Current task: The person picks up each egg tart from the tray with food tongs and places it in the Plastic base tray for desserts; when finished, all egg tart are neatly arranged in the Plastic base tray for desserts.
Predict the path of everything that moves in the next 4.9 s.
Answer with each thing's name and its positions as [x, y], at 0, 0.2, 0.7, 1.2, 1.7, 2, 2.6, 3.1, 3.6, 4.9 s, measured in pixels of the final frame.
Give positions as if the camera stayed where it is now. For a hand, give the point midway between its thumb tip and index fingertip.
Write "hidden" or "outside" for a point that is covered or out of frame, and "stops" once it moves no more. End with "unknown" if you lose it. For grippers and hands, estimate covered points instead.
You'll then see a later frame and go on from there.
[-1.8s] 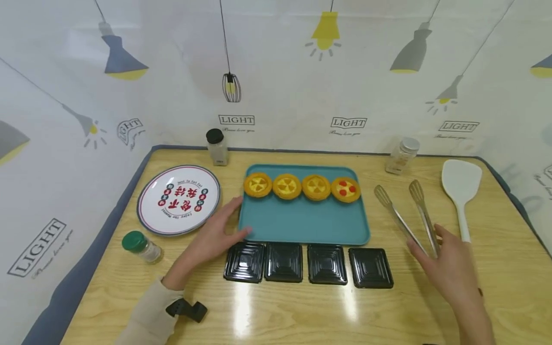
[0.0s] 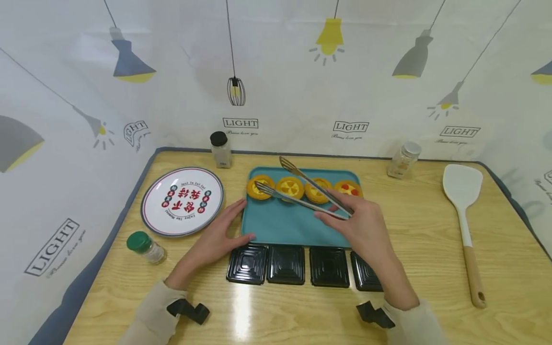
metal food tongs: [310, 194] [299, 197] [294, 200] [294, 200] [300, 197] [308, 229] [298, 260] [300, 260] [330, 198] [322, 198]
egg tart with yellow topping: [260, 188] [260, 188] [260, 188] [261, 186] [261, 179] [255, 213] [249, 262] stops
right hand: [320, 202] [310, 205] [305, 206] [303, 206] [310, 204] [322, 231] [317, 259] [318, 258] [339, 206] [331, 206]

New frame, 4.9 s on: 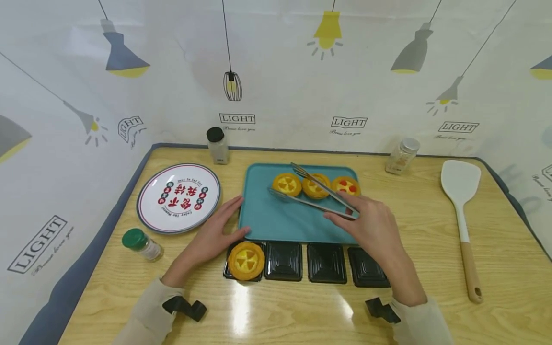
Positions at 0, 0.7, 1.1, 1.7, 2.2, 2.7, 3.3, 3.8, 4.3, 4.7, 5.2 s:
metal food tongs: [319, 196] [320, 197] [336, 233] [341, 267] [351, 208] [351, 197] [351, 198] [347, 196] [359, 202] [386, 251] [390, 281]
egg tart with yellow topping: [287, 186] [286, 184] [284, 221] [285, 261] stops
egg tart with yellow topping: [317, 186] [317, 186] [317, 186] [317, 186] [317, 186] [317, 186] [316, 186] [309, 183] [314, 184] [326, 229] [329, 261]
right hand: [329, 203] [329, 203] [349, 235] [354, 265] [357, 215] [359, 202] [357, 203] [354, 202] [368, 214] [400, 259] [403, 287]

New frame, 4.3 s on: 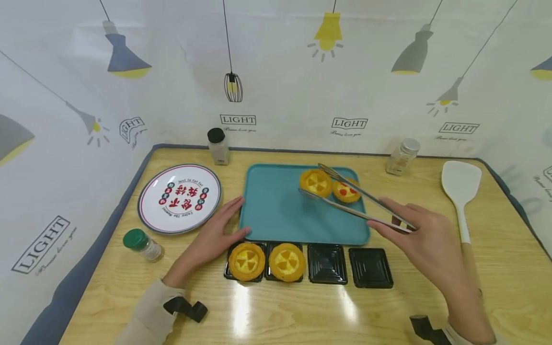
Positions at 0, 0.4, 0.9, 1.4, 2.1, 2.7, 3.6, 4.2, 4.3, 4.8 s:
metal food tongs: [361, 202] [388, 251] [392, 282] [390, 281] [395, 237] [388, 197] [382, 201] [387, 198] [392, 201] [444, 270]
egg tart with yellow topping: [315, 184] [327, 229] [331, 261] [327, 267] stops
egg tart with red topping: [346, 191] [346, 191] [346, 191] [346, 191] [346, 191] [346, 191] [347, 191] [344, 182] [346, 183] [370, 246]
right hand: [370, 214] [402, 259] [405, 287] [401, 284] [407, 245] [395, 204] [387, 207] [393, 205] [399, 209] [454, 272]

